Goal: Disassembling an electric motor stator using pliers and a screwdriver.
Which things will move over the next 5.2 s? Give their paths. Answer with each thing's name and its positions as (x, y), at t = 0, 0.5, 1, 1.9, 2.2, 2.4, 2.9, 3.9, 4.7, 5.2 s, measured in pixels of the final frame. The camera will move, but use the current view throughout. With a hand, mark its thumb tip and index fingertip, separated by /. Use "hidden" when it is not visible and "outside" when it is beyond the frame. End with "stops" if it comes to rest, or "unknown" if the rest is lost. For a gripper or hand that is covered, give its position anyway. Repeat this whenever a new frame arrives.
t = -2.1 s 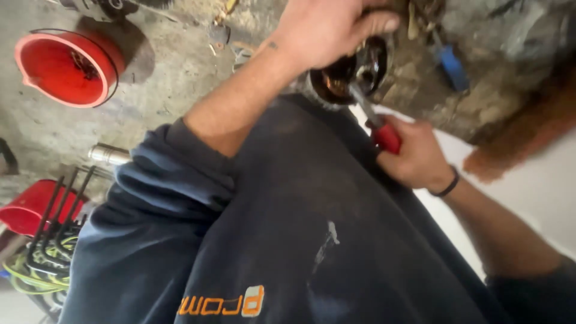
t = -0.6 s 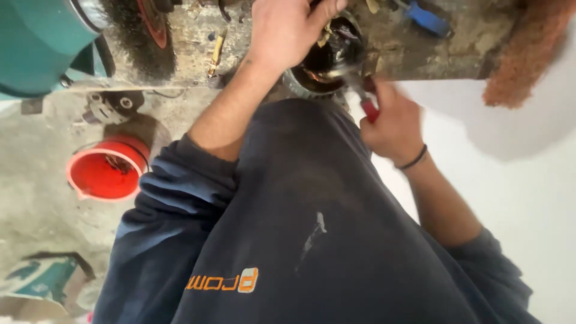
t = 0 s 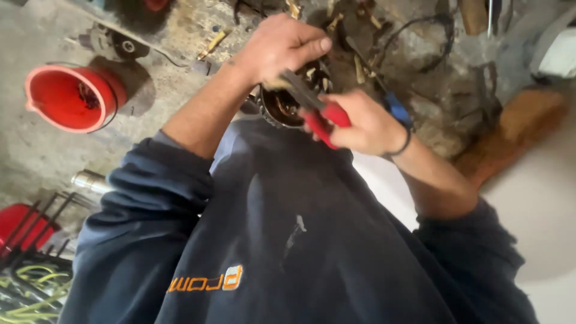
round finned metal motor stator: (293, 94) (306, 81) (305, 80) (299, 72) (296, 65) (294, 56) (300, 46) (307, 37) (318, 45) (324, 35)
red-handled pliers: (315, 108) (385, 131) (370, 120) (355, 65) (352, 85) (340, 90) (341, 86) (355, 88) (356, 111) (363, 108)
short winding piece with cream sleeve: (275, 83) (278, 86) (275, 18) (278, 15) (305, 2) (332, 1) (332, 1) hidden hidden hidden
dark wire coil with yellow sleeve: hidden hidden hidden hidden hidden hidden hidden (346, 24) (357, 46) (382, 71)
left hand: (328, 43)/(315, 48) (291, 88)/(313, 54) (324, 62)/(328, 19) (302, 83)/(278, 26) (277, 56)/(281, 0) (292, 40)/outside (293, 32)/outside (295, 23)/outside (307, 32)/outside (312, 25)/outside
right hand: (335, 138)/(308, 120) (395, 156)/(373, 118) (368, 135)/(382, 91) (370, 78)/(376, 43) (372, 99)/(381, 89) (354, 115)/(358, 101) (354, 110)/(365, 96) (367, 115)/(362, 100) (365, 134)/(358, 112) (356, 101)/(354, 101)

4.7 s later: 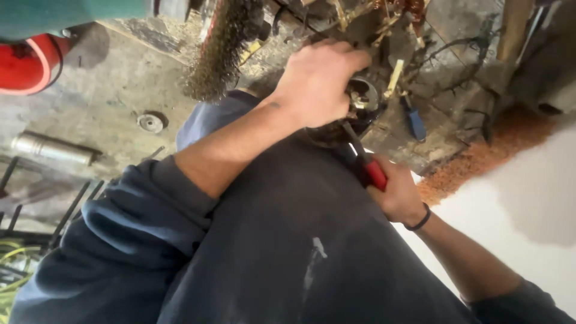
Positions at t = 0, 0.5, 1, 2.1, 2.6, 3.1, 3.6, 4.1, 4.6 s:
round finned metal motor stator: (347, 108) (355, 99) (349, 95) (338, 83) (322, 73) (335, 83) (341, 87) (337, 78) (334, 85)
red-handled pliers: (365, 160) (366, 133) (391, 200) (408, 208) (465, 241) (422, 195) (405, 185) (386, 166) (478, 211)
dark wire coil with yellow sleeve: (382, 101) (391, 99) (394, 108) (388, 107) (390, 111) (406, 110) (404, 101) (405, 74) (337, 98)
left hand: (338, 91)/(365, 60) (346, 88)/(376, 54) (351, 86)/(385, 61) (346, 71)/(346, 58) (342, 66)/(324, 70) (346, 68)/(333, 63) (343, 81)/(358, 51) (330, 77)/(359, 39) (336, 117)/(333, 72)
right hand: (370, 188)/(367, 161) (358, 121)/(355, 120) (365, 166)/(402, 142) (370, 141)/(390, 132) (409, 149)/(442, 134) (373, 131)/(398, 118) (364, 136)/(389, 124) (372, 124)/(391, 106) (420, 142)/(433, 95)

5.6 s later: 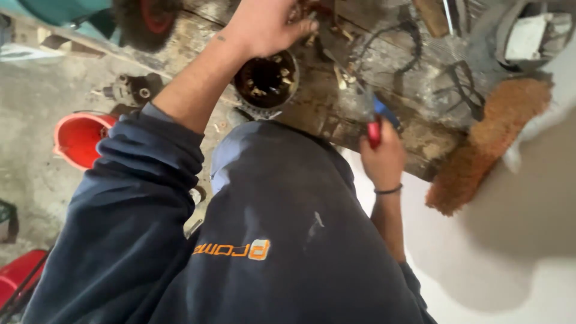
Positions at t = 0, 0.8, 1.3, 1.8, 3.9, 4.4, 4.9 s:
round finned metal motor stator: (266, 81) (261, 77) (267, 65) (290, 59) (309, 96) stops
blue-handled screwdriver: (380, 106) (367, 108) (388, 95) (455, 60) hidden (378, 129) (376, 139)
left hand: (310, 21)/(309, 1) (247, 56)/(266, 38) (237, 60)/(242, 40) (270, 84)/(242, 53) (308, 64)/(301, 66) stops
right hand: (363, 138)/(381, 115) (366, 112)/(377, 101) (389, 100)/(393, 92) (475, 76)/(484, 60) unknown

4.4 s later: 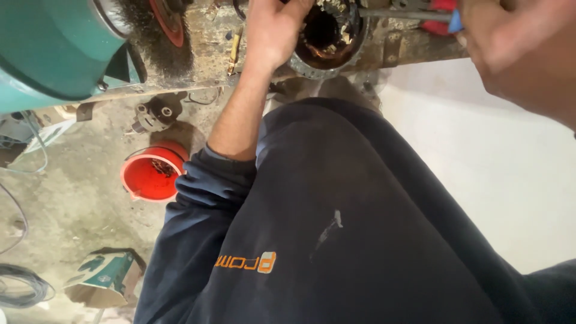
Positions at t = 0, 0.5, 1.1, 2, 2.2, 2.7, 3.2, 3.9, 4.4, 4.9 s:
round finned metal motor stator: (328, 34) (324, 33) (322, 33) (319, 31) (314, 28) (316, 25) (330, 41) (345, 46) (311, 49) (303, 48)
red-handled pliers: (432, 16) (432, 16) (432, 16) (432, 16) (432, 16) (432, 16) (432, 16) (432, 16) (441, 54) (379, 71)
blue-handled screwdriver: (445, 18) (451, 35) (452, 50) (378, 90) (371, 87) (400, 86) (445, 26) outside outside outside
left hand: outside outside outside outside outside (327, 37)/outside (338, 41)/outside (353, 78)/(310, 36) (288, 25)/outside (262, 72)/(269, 49)
right hand: (484, 24)/outside (469, 50)/(477, 17) (461, 67)/(460, 35) (387, 99)/(389, 84) (379, 106)/(383, 92) (405, 96)/(411, 85) (451, 36)/(463, 25) outside (446, 44)/(442, 14) (374, 81)/(370, 37)

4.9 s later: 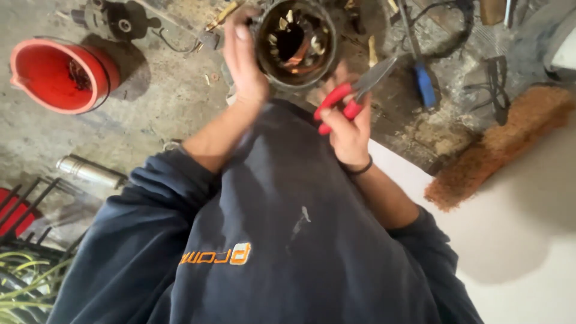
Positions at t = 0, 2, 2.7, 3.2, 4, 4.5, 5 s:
round finned metal motor stator: (295, 43) (300, 54) (301, 55) (297, 63) (291, 71) (306, 63) (303, 60)
red-handled pliers: (351, 97) (308, 87) (301, 87) (302, 105) (300, 110) (312, 114) (319, 102)
copper wire coil with cream sleeve: (299, 56) (299, 56) (312, 75) (309, 79) (303, 97) (322, 73) (322, 73)
left hand: (248, 32)/(265, 20) (334, 11)/(318, 12) outside/(317, 15) (333, 12)/(313, 14) (322, 17)/(303, 29) (320, 31)/(317, 22) unknown
right hand: (328, 111)/(345, 77) (322, 120)/(339, 100) (307, 134)/(307, 110) (303, 142)/(304, 123) (303, 143)/(302, 130) (310, 128)/(343, 101) (321, 135)/(321, 117)

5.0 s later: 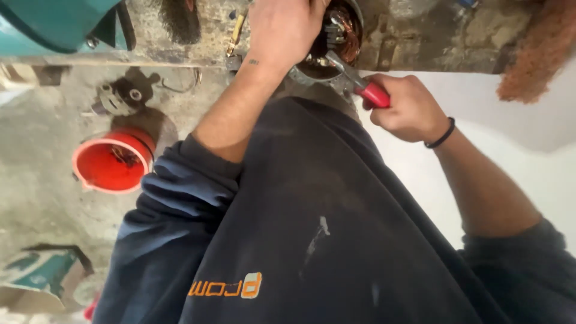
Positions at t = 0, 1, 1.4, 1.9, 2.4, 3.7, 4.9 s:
round finned metal motor stator: (323, 39) (315, 38) (301, 53) (292, 48) (289, 59) (238, 22) (260, 38)
red-handled pliers: (364, 85) (370, 94) (336, 41) (403, 54) (334, 1) (306, 59) (314, 105)
copper wire coil with cream sleeve: (349, 40) (351, 55) outside (294, 29) (282, 29) outside (297, 43)
right hand: (377, 108)/(369, 89) (374, 123)/(355, 109) (362, 87)/(321, 72) (410, 89)/(391, 40) outside (323, 81)/(320, 63) (312, 119)/(306, 97)

